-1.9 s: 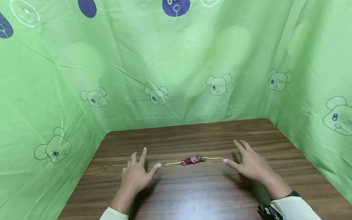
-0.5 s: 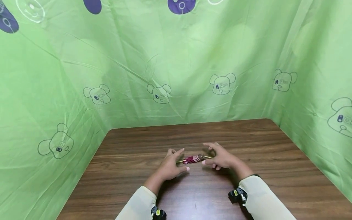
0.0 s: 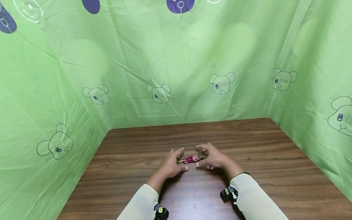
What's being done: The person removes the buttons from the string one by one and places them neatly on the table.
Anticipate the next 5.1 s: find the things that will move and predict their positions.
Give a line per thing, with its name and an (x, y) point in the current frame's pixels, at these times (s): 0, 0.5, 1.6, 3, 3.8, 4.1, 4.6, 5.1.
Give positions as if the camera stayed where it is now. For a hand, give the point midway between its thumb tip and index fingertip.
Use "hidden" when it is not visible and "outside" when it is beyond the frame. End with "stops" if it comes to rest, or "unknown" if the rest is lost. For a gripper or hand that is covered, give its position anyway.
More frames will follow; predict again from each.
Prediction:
yellow string with buttons: (194, 159) (194, 159) (195, 158) (200, 155) (204, 155) (206, 150) stops
dark red button: (185, 161) (185, 161) (185, 163) (193, 148) (188, 155) (189, 150) (190, 149) (191, 148)
left hand: (185, 159) (185, 159) (184, 162) (192, 144) (185, 157) (186, 154) (188, 152) (190, 150)

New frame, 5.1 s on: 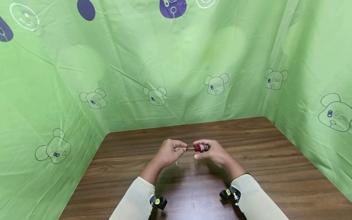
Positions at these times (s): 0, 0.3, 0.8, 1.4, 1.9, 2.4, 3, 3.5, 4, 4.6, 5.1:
dark red button: (188, 148) (191, 149) (193, 149) (192, 147) (191, 146) (191, 147) (186, 144) (184, 146) (184, 149) (182, 152) (182, 153)

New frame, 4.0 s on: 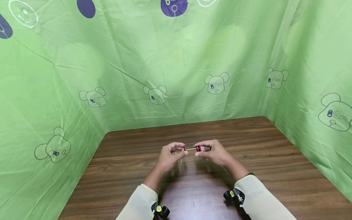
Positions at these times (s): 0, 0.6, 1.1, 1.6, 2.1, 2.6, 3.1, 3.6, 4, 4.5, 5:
yellow string with buttons: (203, 149) (204, 150) (205, 151) (206, 150) (207, 150) (209, 149) (212, 149) (215, 150) stops
dark red button: (184, 149) (183, 151) (182, 152) (183, 153) (182, 153) (180, 152) (175, 153) (172, 152) (169, 152) (167, 152) (166, 150)
left hand: (185, 150) (185, 154) (184, 154) (184, 155) (184, 155) (180, 155) (175, 155) (172, 154) (168, 154) (167, 154) (166, 152)
right hand: (194, 152) (195, 153) (196, 155) (198, 155) (200, 154) (203, 154) (206, 153) (209, 153) stops

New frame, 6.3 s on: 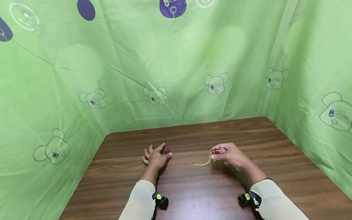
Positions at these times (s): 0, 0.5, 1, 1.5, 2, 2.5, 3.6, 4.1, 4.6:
yellow string with buttons: (217, 152) (214, 150) (215, 151) (214, 152) (212, 152) (213, 150) (210, 152) stops
left hand: (166, 149) (164, 149) (165, 149) (163, 148) (171, 147) (177, 149) (195, 154) (199, 155) (202, 156)
right hand: (211, 155) (210, 155) (209, 155) (208, 156) (207, 155) (208, 153) (207, 154) (204, 155) (203, 157)

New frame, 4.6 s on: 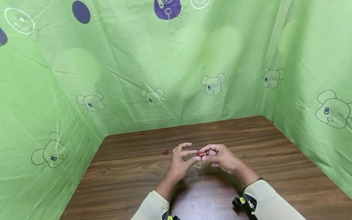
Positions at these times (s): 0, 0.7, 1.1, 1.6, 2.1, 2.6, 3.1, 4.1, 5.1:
yellow string with buttons: (207, 153) (209, 153) (210, 151) (211, 148) (212, 147) (213, 146) stops
dark red button: (200, 154) (197, 155) (193, 153) (189, 151) (184, 149) (181, 148) (178, 148) stops
left hand: (199, 157) (198, 157) (194, 156) (189, 154) (185, 153) (182, 152) (179, 151) (176, 151) (176, 152)
right hand: (200, 157) (201, 157) (205, 155) (208, 149) (209, 148) (210, 148) (211, 147) stops

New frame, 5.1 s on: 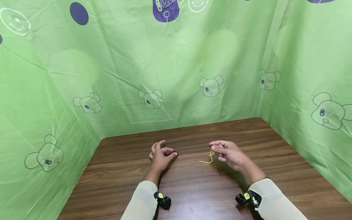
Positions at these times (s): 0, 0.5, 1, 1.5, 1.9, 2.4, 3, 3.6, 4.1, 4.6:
yellow string with buttons: (212, 147) (212, 147) (212, 147) (212, 147) (211, 148) (210, 148) (207, 153) (204, 158) stops
left hand: (174, 154) (175, 155) (175, 155) (175, 154) (176, 153) (182, 154) (194, 158) (198, 162) (199, 163) (200, 164)
right hand: (210, 148) (210, 148) (209, 148) (209, 150) (209, 150) (208, 151) (204, 157) (202, 164) (201, 166) (201, 166)

